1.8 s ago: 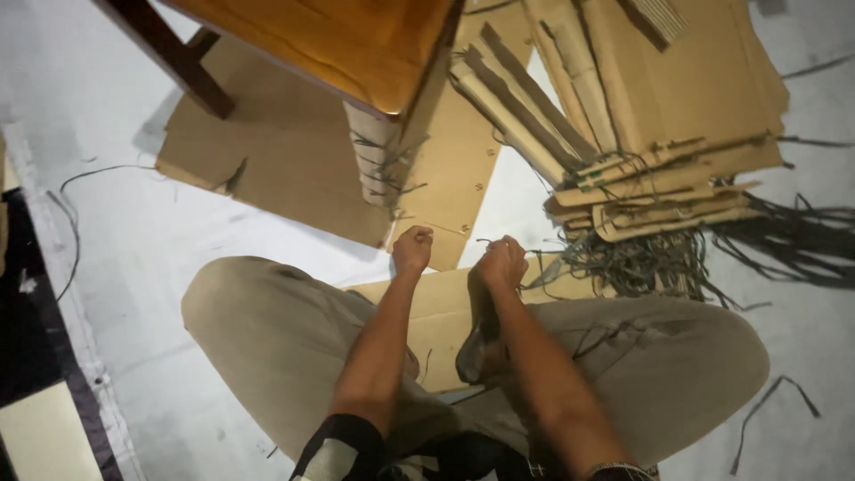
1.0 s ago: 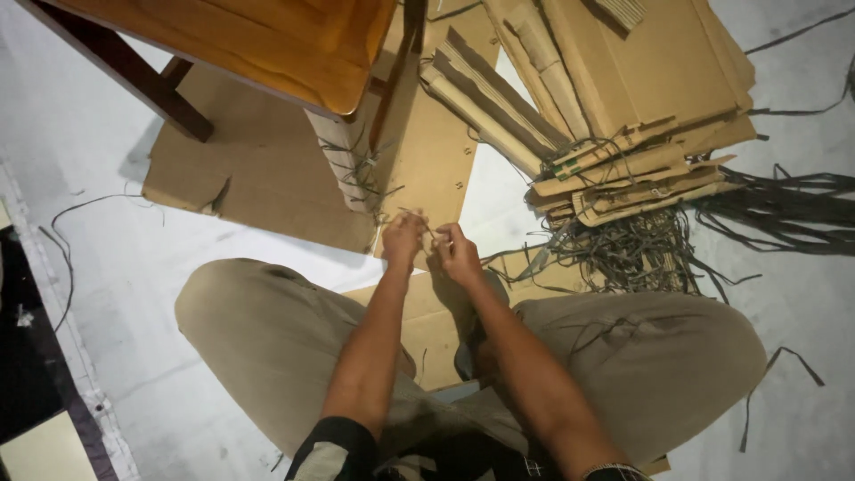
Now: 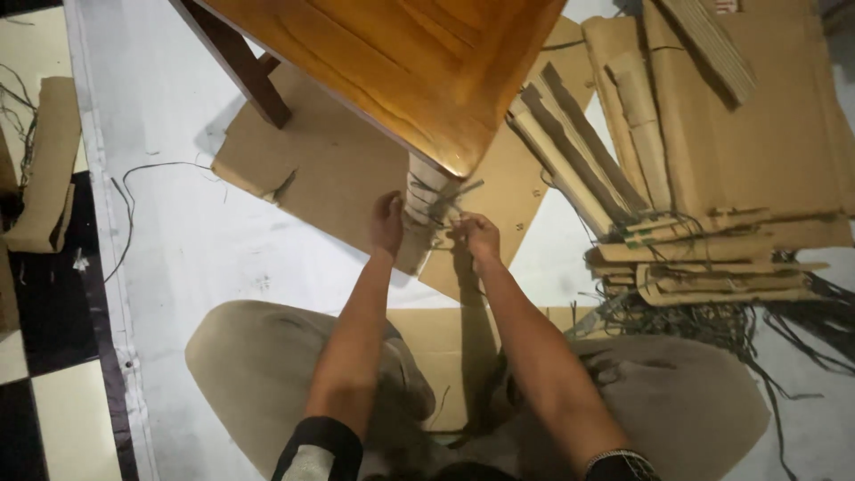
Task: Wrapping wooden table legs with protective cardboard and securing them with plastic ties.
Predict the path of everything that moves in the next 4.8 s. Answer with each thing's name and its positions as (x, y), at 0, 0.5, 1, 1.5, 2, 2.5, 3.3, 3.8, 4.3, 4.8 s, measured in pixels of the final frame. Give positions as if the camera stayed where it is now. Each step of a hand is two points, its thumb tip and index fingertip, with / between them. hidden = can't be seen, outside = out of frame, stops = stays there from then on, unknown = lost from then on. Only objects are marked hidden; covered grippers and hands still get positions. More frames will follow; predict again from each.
thin plastic tie: (438, 224) (423, 238) (424, 240) (418, 239) (419, 237) stops
left hand: (396, 201)/(394, 193) (397, 206)/(399, 201) (390, 231)/(385, 232) (406, 236)/(408, 232) (415, 232)/(413, 232) (420, 235)/(417, 235) (418, 237)/(411, 238) (408, 226)/(418, 228) (415, 232)/(419, 231) (421, 238)/(418, 227)
right hand: (465, 220)/(460, 215) (441, 219)/(445, 212) (447, 237)/(443, 234) (424, 243)/(425, 234) (418, 247)/(417, 244) (424, 233)/(425, 226) (424, 237)/(422, 229) (422, 232)/(418, 224) (432, 230)/(428, 228) (423, 235)/(420, 228)

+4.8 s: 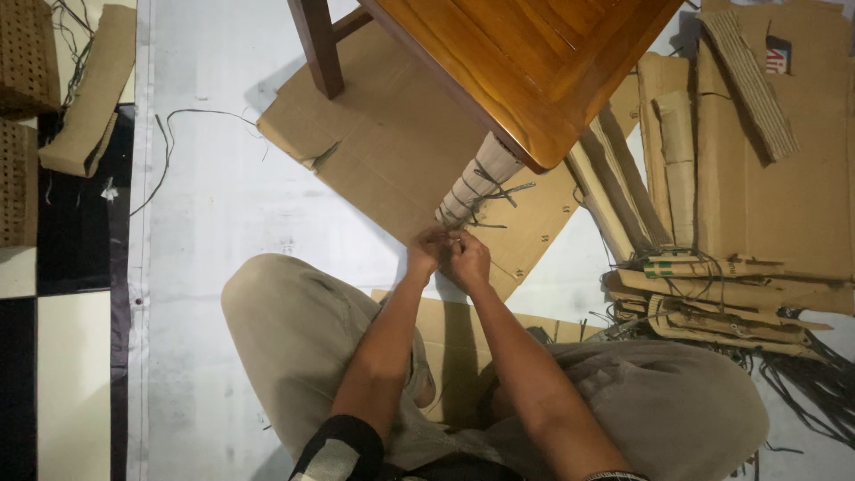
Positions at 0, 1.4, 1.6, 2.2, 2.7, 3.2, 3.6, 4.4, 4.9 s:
right hand: (453, 241)/(451, 233) (469, 241)/(470, 238) (448, 252)/(447, 252) (450, 235)/(452, 234) (456, 241)/(452, 231) (454, 235)/(453, 227) (456, 233)/(461, 236) (455, 239)/(452, 232) (467, 234)/(471, 227)

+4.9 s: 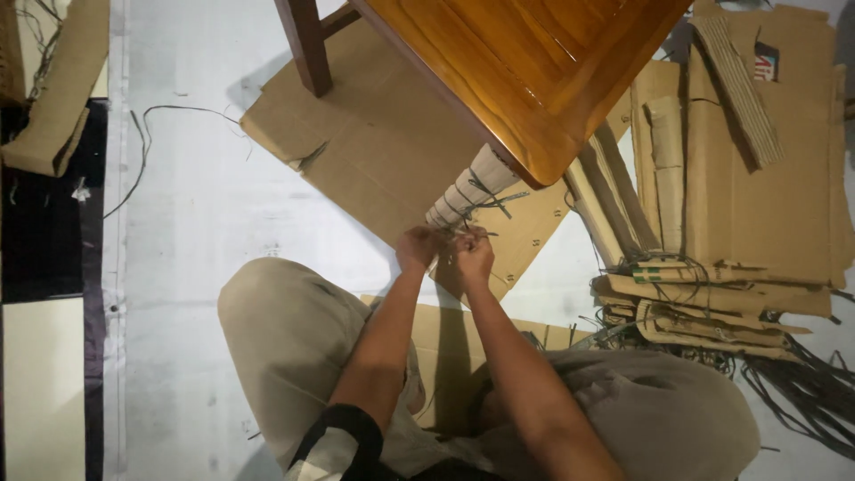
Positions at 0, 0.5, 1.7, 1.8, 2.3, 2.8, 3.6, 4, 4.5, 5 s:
wooden table: (526, 57) (526, 57) outside outside outside outside (462, 3) outside (498, 3) (545, 20)
large flat cardboard sheet: (427, 147) (427, 147) (427, 147) (427, 147) (429, 156) (443, 151) (447, 165) (448, 153) (463, 151) (481, 144)
left hand: (438, 234)/(430, 232) (438, 237)/(433, 234) (404, 8)/outside (405, 9)/outside outside outside (435, 92)/(427, 109) (247, 85)/(244, 109) (265, 72)/(291, 44) (353, 130)/(353, 111)
right hand: (464, 235)/(468, 229) (463, 235)/(469, 227) (546, 131)/(602, 102) (550, 133)/(603, 102) (566, 129)/(608, 92) (609, 123)/(641, 87) (667, 109)/(670, 74) (685, 114)/(665, 104) (740, 100)/(721, 74) (811, 78)/(770, 68)

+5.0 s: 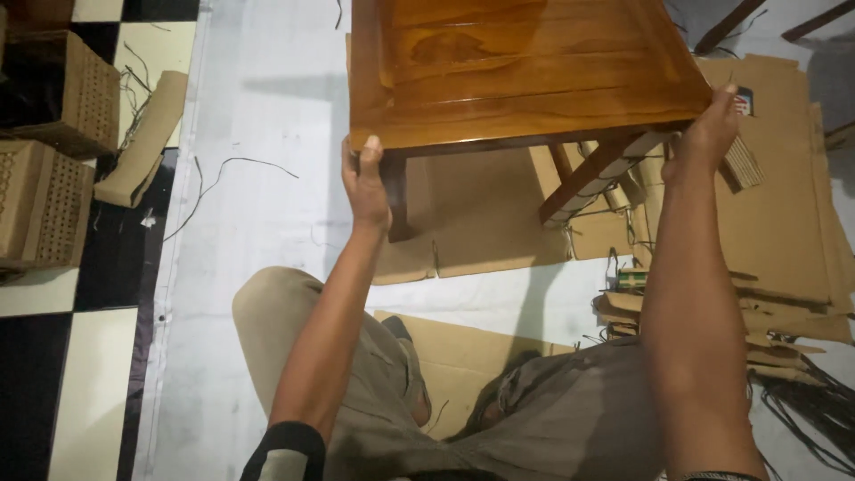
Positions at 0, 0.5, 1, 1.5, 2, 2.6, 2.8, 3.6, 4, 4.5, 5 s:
wooden table: (514, 56) (512, 55) (504, 50) (506, 45) (516, 48) (511, 67) (490, 81) stops
large flat cardboard sheet: (481, 167) (470, 166) (466, 158) (464, 156) (472, 163) (456, 173) stops
curved cardboard sleeve: (729, 326) (729, 326) (729, 326) (729, 326) (729, 326) (729, 326) (729, 326) (707, 311) (699, 315) (611, 300) (498, 269)
left hand: (373, 142)/(372, 131) (392, 172)/(380, 153) (375, 150)/(371, 135) (369, 148)/(397, 129) (422, 164)/(425, 144) (428, 194)/(426, 181) (434, 245)/(430, 247) (499, 310)/(495, 308) (502, 302)/(499, 300) (512, 284)/(511, 280) (481, 291)/(474, 259)
right hand: (737, 85)/(707, 83) (618, 103)/(683, 115) (585, 96)/(647, 102) (600, 74)/(654, 71) (636, 68)/(684, 62) (563, 166)/(564, 164) (535, 223)/(526, 224) (595, 305)/(601, 297) (604, 317)/(597, 312) (528, 322)/(524, 313) (465, 322)/(463, 311)

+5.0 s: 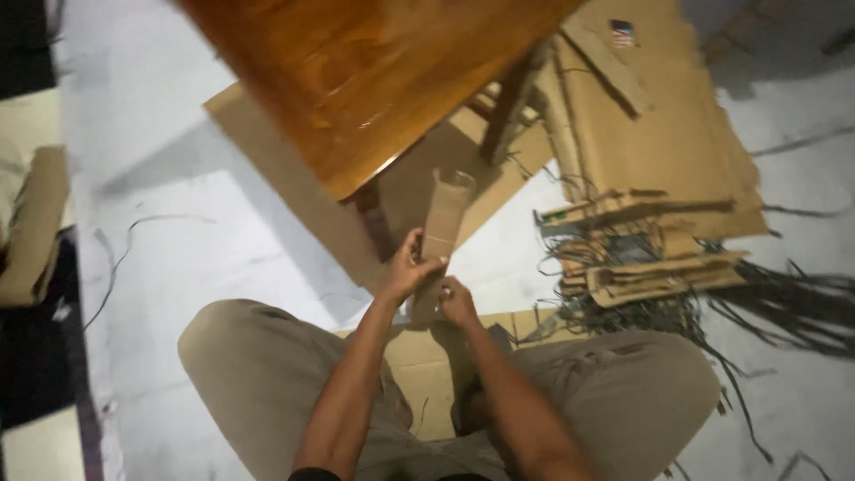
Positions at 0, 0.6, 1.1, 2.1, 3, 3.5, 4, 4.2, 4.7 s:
curved cardboard sleeve: (442, 234) (381, 238) (356, 224) (357, 221) (358, 221) stops
left hand: (443, 260)/(429, 231) (380, 258)/(361, 234) (373, 240)/(347, 210) (385, 233)/(335, 188) (384, 222)/(334, 200) (378, 231)/(337, 206) (385, 221)/(346, 189) (375, 216)/(349, 188) (374, 222)/(337, 190)
right hand: (440, 295)/(436, 285) (395, 260)/(404, 228) (377, 238)/(390, 203) (362, 225)/(384, 207) (375, 223)/(383, 189) (374, 216)/(380, 194) (350, 216)/(368, 195) (350, 214)/(374, 196) (350, 226)/(374, 193)

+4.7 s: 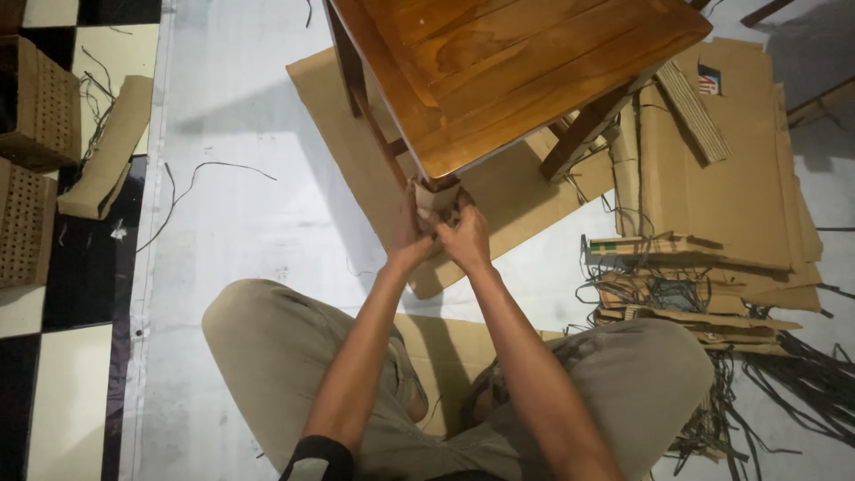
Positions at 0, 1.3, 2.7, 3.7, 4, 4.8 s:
curved cardboard sleeve: (436, 207) (446, 227) (446, 227) (446, 227) (452, 227) (443, 232)
thin plastic tie: hidden hidden (531, 291) (497, 234) (478, 202) (437, 201)
left hand: (436, 216)/(410, 177) (477, 291)/(472, 292) (534, 296)/(530, 302) (449, 249)/(429, 239) (460, 227)/(426, 190) (431, 206)/(423, 169)
right hand: (423, 213)/(450, 188) (491, 278)/(498, 273) (532, 318)/(540, 312) (509, 237)/(510, 243) (489, 205)/(482, 194) (439, 215)/(462, 173)

